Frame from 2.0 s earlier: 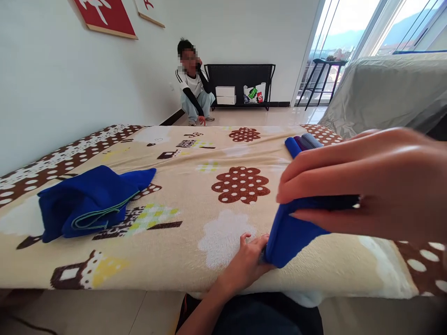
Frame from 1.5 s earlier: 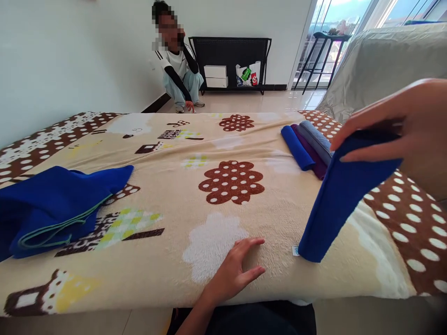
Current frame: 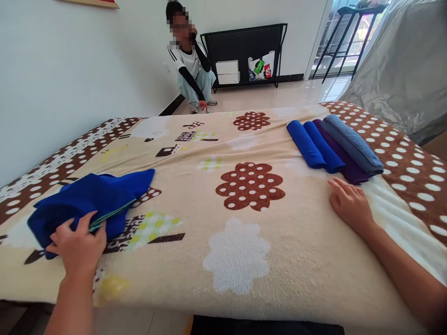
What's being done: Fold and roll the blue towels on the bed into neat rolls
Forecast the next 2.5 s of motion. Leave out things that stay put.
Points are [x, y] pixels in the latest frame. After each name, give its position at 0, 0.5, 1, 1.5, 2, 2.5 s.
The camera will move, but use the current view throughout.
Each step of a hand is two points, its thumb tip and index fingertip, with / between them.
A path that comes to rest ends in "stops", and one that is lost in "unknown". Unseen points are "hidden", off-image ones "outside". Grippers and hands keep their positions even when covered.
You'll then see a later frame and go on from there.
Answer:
blue towel with green trim: [80, 209] [135, 215] [204, 221] [230, 233] stops
right hand: [335, 195]/[329, 181] [336, 198]/[331, 189] [314, 224]/[306, 219] [268, 291]/[270, 282] [273, 285]/[272, 292] [276, 281]/[277, 287]

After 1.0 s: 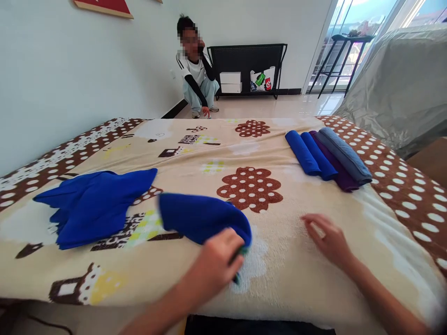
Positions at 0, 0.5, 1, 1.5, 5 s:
blue towel with green trim: [206, 220] [230, 232] [228, 232] [228, 232] [256, 252]
left hand: [249, 255]/[247, 248] [269, 278]/[270, 279] [267, 284]/[260, 284] [261, 282]/[255, 283] [161, 220]/[157, 203]
right hand: [309, 225]/[302, 221] [266, 286]/[268, 278] [271, 281]/[270, 287] [274, 278]/[274, 283] [361, 217]/[361, 217]

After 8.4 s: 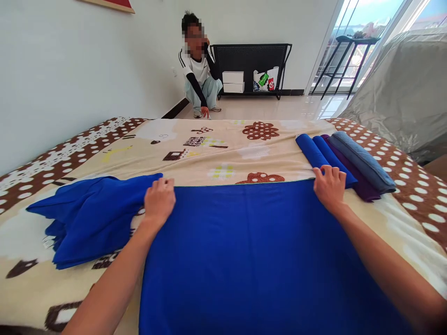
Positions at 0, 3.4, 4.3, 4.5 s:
left hand: [180, 187]/[181, 181] [143, 267]/[129, 282] [252, 216]/[254, 198] [241, 205]/[240, 192]
right hand: [313, 178]/[309, 172] [392, 323]/[386, 287] [256, 214]/[248, 201] [255, 204]/[250, 192]

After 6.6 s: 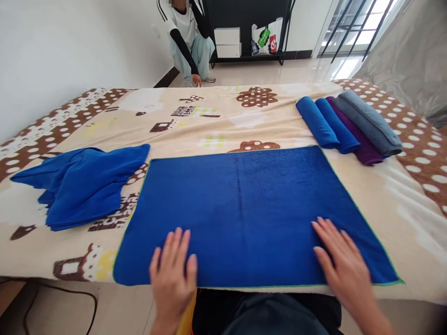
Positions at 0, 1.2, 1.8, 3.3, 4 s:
left hand: [194, 257]/[190, 234] [205, 227]/[202, 202] [165, 221]/[158, 202] [175, 169]/[170, 161] [137, 264]/[131, 241]
right hand: [316, 253]/[316, 224] [312, 223]/[310, 196] [336, 205]/[335, 185] [303, 161]/[302, 148] [365, 275]/[362, 247]

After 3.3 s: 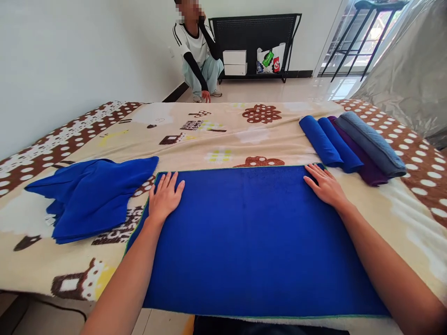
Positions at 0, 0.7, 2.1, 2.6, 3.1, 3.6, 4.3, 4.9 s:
blue towel with green trim: [245, 233] [245, 233] [247, 233] [289, 235] [275, 166] [281, 107] [268, 219] [265, 224]
left hand: [182, 183]/[177, 174] [138, 284]/[135, 258] [245, 165]/[241, 159] [204, 121]/[202, 125] [107, 77]/[88, 72] [62, 45]/[51, 43] [185, 276]/[177, 264] [164, 283]/[161, 277]
right hand: [307, 179]/[306, 166] [378, 308]/[373, 275] outside/[250, 325] unknown

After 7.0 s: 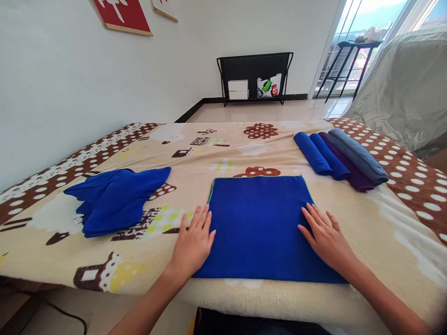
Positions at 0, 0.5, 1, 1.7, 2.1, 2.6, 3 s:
left hand: [216, 229]/[218, 210] [232, 193]/[232, 180] [217, 191]/[217, 180] [226, 191]/[225, 180] [247, 234]/[254, 214] [208, 280]/[217, 255] [186, 276]/[198, 266]
right hand: [299, 228]/[298, 208] [271, 193]/[269, 180] [298, 192]/[296, 179] [293, 191]/[291, 178] [283, 232]/[274, 212] [323, 282]/[311, 255] [354, 288]/[341, 269]

